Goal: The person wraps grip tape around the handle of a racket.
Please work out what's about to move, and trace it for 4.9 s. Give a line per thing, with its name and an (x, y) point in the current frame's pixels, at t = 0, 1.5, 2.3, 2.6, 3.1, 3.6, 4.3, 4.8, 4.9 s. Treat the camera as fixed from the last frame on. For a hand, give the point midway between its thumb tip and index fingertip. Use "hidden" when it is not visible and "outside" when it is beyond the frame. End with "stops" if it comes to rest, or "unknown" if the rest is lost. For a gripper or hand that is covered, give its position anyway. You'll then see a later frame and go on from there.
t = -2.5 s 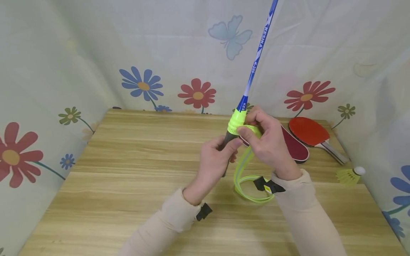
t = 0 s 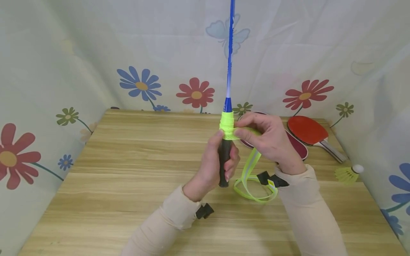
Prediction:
blue badminton racket: (227, 105) (233, 101) (225, 104) (226, 106) (229, 108) (243, 95) (232, 98) stops
left hand: (223, 144) (228, 135) (224, 137) (223, 139) (224, 146) (233, 139) (225, 137) (223, 141) (223, 142)

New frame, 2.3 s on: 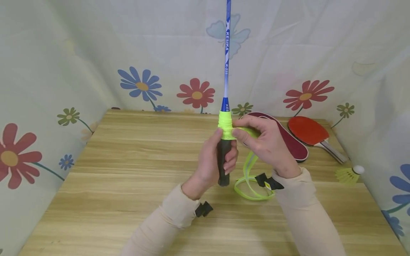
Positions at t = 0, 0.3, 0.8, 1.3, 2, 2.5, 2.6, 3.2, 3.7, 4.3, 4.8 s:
blue badminton racket: (226, 105) (226, 106) (229, 108) (243, 96) (232, 99) (232, 101) (232, 101) (236, 104) (236, 107) (236, 103) (235, 103)
left hand: (224, 137) (223, 140) (224, 146) (233, 139) (225, 138) (223, 141) (223, 142) (225, 146) (226, 148) (234, 146) (231, 137)
right hand: (228, 131) (228, 131) (227, 136) (235, 125) (229, 125) (228, 128) (228, 128) (229, 133) (228, 134) (229, 134) (227, 130)

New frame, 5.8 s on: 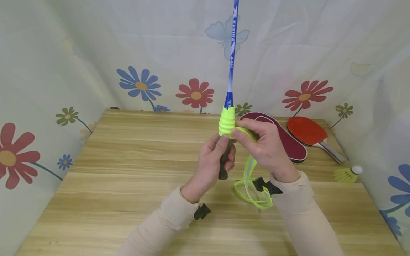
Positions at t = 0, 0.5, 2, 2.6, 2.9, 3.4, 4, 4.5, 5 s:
blue badminton racket: (229, 100) (230, 102) (236, 110) (239, 100) (234, 98) (230, 98) (228, 99) (229, 102) (235, 105)
left hand: (227, 137) (227, 142) (224, 154) (233, 138) (228, 141) (226, 141) (224, 142) (224, 145) (228, 148)
right hand: (227, 129) (229, 131) (227, 139) (230, 129) (228, 129) (230, 129) (231, 130) (232, 133) (230, 135)

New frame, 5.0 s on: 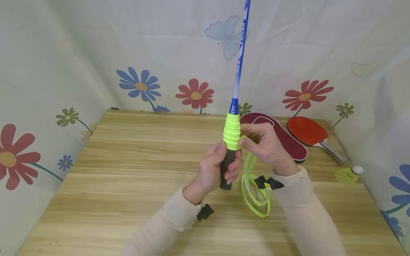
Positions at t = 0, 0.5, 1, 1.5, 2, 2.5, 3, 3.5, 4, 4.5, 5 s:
blue badminton racket: (234, 107) (237, 102) (236, 101) (236, 101) (237, 101) (236, 100) (237, 103) (236, 106) (237, 104) (237, 96) (234, 91)
left hand: (227, 150) (235, 146) (230, 140) (228, 140) (227, 140) (226, 141) (228, 141) (234, 148) (239, 150) (232, 141) (228, 137)

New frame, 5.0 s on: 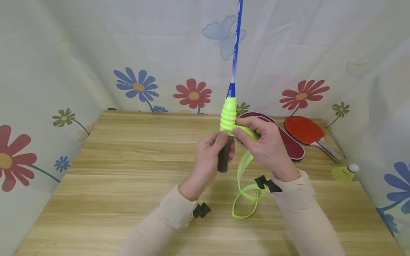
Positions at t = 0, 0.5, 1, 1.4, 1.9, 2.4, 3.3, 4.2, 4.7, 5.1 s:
blue badminton racket: (231, 90) (227, 90) (225, 93) (226, 95) (229, 96) (233, 93) (227, 92) (227, 93) (227, 100) (234, 94)
left hand: (225, 136) (222, 136) (219, 138) (219, 140) (220, 142) (232, 142) (221, 138) (220, 141) (221, 148) (234, 147)
right hand: (229, 129) (228, 129) (228, 131) (228, 131) (224, 134) (228, 133) (228, 132) (228, 133) (224, 144) (225, 138)

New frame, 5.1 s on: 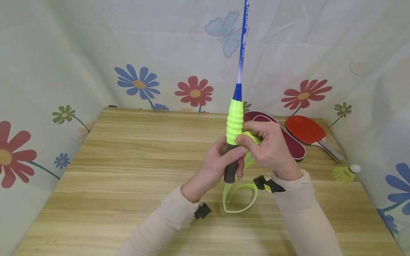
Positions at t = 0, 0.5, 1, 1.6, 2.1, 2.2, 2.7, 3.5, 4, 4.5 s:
blue badminton racket: (238, 92) (235, 88) (234, 89) (232, 90) (230, 93) (231, 93) (242, 97) (237, 86) (226, 87) (221, 87)
left hand: (237, 146) (229, 139) (225, 143) (224, 144) (226, 144) (226, 145) (227, 151) (233, 141) (230, 138) (216, 132)

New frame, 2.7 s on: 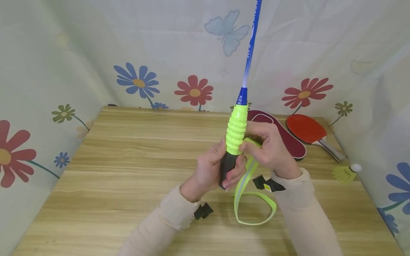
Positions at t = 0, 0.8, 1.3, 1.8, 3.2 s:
blue badminton racket: (242, 97) (237, 85) (226, 86) (221, 86) (231, 83)
left hand: (227, 151) (233, 140) (230, 138) (215, 131) (232, 138)
right hand: (229, 141) (231, 132) (230, 133) (225, 134) (229, 129)

